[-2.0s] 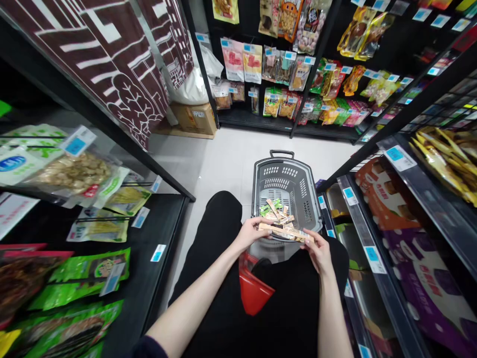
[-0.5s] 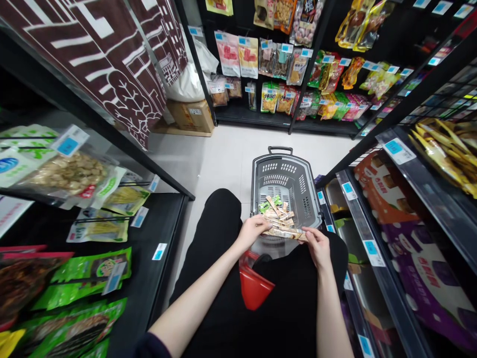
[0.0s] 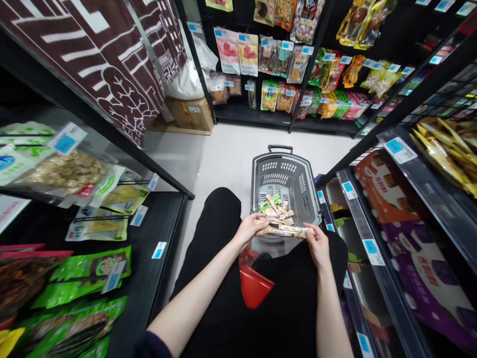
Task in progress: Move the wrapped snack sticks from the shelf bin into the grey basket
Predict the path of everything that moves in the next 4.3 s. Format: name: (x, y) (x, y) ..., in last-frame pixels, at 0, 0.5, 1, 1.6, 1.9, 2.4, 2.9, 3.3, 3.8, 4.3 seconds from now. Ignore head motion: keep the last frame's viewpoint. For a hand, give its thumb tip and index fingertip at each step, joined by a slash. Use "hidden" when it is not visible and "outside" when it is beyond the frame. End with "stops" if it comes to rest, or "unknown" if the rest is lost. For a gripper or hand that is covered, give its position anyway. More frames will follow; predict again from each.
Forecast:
beige wrapped snack stick: (284, 230) (282, 250) (271, 262) (283, 255) (290, 241) (286, 227) (285, 225) (283, 224) hidden hidden
left hand: (272, 223)/(268, 216) (277, 256)/(280, 247) (285, 256)/(289, 253) (271, 276)/(292, 252) (276, 253)/(284, 239) (268, 219)/(265, 222) (267, 223)/(266, 216) (264, 222)/(263, 215) (261, 245)/(266, 240) (260, 245)/(264, 239)
right hand: (306, 229)/(304, 224) (304, 227)/(298, 228) (291, 229)/(285, 232) (304, 225)/(300, 227) (314, 223)/(310, 223) (311, 224)/(307, 224) (311, 228)/(310, 223) (307, 227)/(309, 224) (342, 210)/(337, 205) outside

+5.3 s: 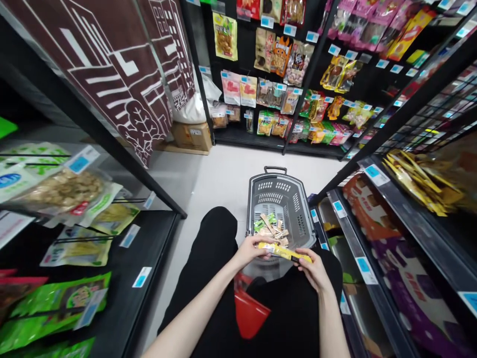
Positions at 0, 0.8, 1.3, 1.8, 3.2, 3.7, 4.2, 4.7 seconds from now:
yellow wrapped snack stick: (285, 253) (280, 258) (275, 246) (279, 248) (268, 282) (277, 279) (286, 269) (284, 255)
left hand: (272, 250)/(273, 244) (281, 269)/(281, 256) (266, 239)/(258, 221) (270, 248)/(267, 241) (286, 275)/(285, 271) (276, 297)/(294, 269) (284, 272)/(289, 277) (277, 264)/(272, 263)
right hand: (297, 258)/(295, 250) (284, 254)/(291, 241) (286, 258)/(286, 246) (302, 255)/(301, 247) (287, 250)/(284, 247) (293, 247)/(291, 248) (310, 247)/(305, 248) (299, 249)/(303, 239)

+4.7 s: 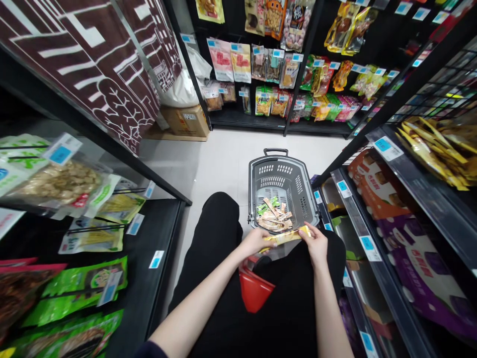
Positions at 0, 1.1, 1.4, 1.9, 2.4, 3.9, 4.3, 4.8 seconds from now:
yellow wrapped snack stick: (284, 238) (287, 220) (277, 220) (277, 220) (277, 220) hidden hidden hidden
yellow wrapped snack stick: hidden hidden hidden hidden (430, 138) (287, 227) (286, 231) (286, 233)
left hand: (277, 246)/(273, 245) (263, 223)/(262, 236) (265, 239)/(261, 245) (261, 245)/(261, 245) (259, 246)/(261, 243) (270, 234)/(272, 222) (274, 236)/(276, 227) (275, 232)/(275, 230)
right hand: (300, 231)/(304, 221) (309, 222)/(306, 223) (325, 211)/(322, 210) (459, 151)/(457, 150) (444, 149)/(445, 155) (312, 236)/(312, 234) (308, 237)/(309, 229) (307, 236)/(308, 235)

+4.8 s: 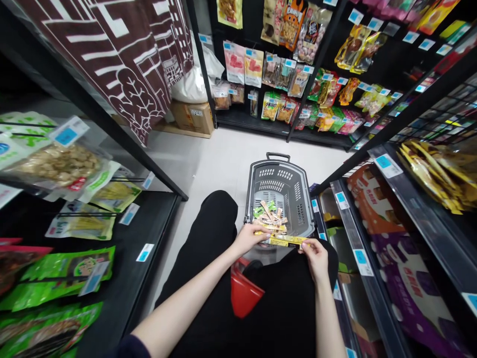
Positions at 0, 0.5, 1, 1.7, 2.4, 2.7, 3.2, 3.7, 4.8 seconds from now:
yellow wrapped snack stick: (282, 239) (281, 242) (283, 241) (274, 253) (291, 244) (282, 250) (281, 248) (290, 224) hidden
left hand: (272, 236)/(272, 234) (274, 241)/(271, 238) (272, 245)/(271, 237) (281, 257)/(279, 258) (271, 245)/(278, 243) (271, 256)/(273, 250) (264, 264)/(267, 256) (259, 238)/(260, 238) (268, 230)/(272, 222)
right hand: (302, 244)/(303, 243) (303, 244)/(304, 245) (301, 245)/(305, 245) (293, 243)/(298, 240) (314, 241)/(315, 240) (310, 244)/(310, 247) (300, 242)/(305, 234) (306, 221)/(307, 219) (400, 202)/(386, 202)

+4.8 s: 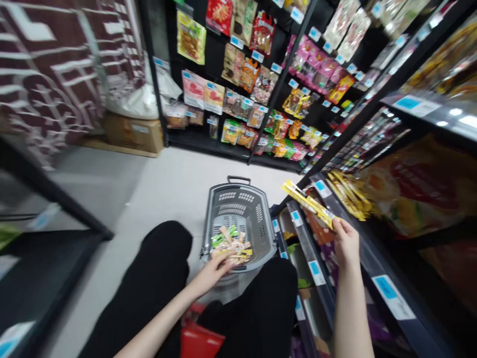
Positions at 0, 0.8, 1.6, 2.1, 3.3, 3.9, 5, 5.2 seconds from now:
yellow wrapped snack stick: (310, 205) (244, 268) (235, 302) (237, 311) (245, 280) (245, 273) (241, 250) (241, 250)
left hand: (232, 261)/(236, 253) (233, 269)/(234, 262) (242, 295)/(243, 288) (245, 310)/(252, 294) (244, 297)/(240, 292) (237, 282)/(230, 289) (224, 259)/(222, 267) (227, 269)/(224, 274)
right hand: (333, 218)/(326, 219) (264, 273)/(264, 265) (258, 269)/(261, 268) (259, 266)/(259, 266) (262, 264)/(258, 262) (262, 263)/(264, 260) (264, 246)/(264, 247) (282, 230)/(282, 228)

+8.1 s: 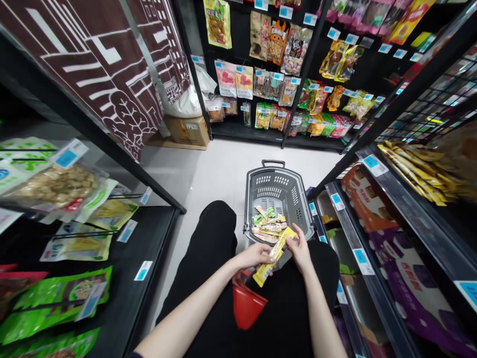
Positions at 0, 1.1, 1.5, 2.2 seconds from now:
yellow wrapped snack stick: (274, 256) (255, 229) (252, 228) (255, 236)
left hand: (277, 261)/(278, 257) (268, 236)/(264, 227) (261, 228)/(259, 227) (240, 216)/(242, 223)
right hand: (287, 238)/(290, 225) (276, 242)/(270, 237) (271, 244)/(266, 239) (278, 245)/(275, 243)

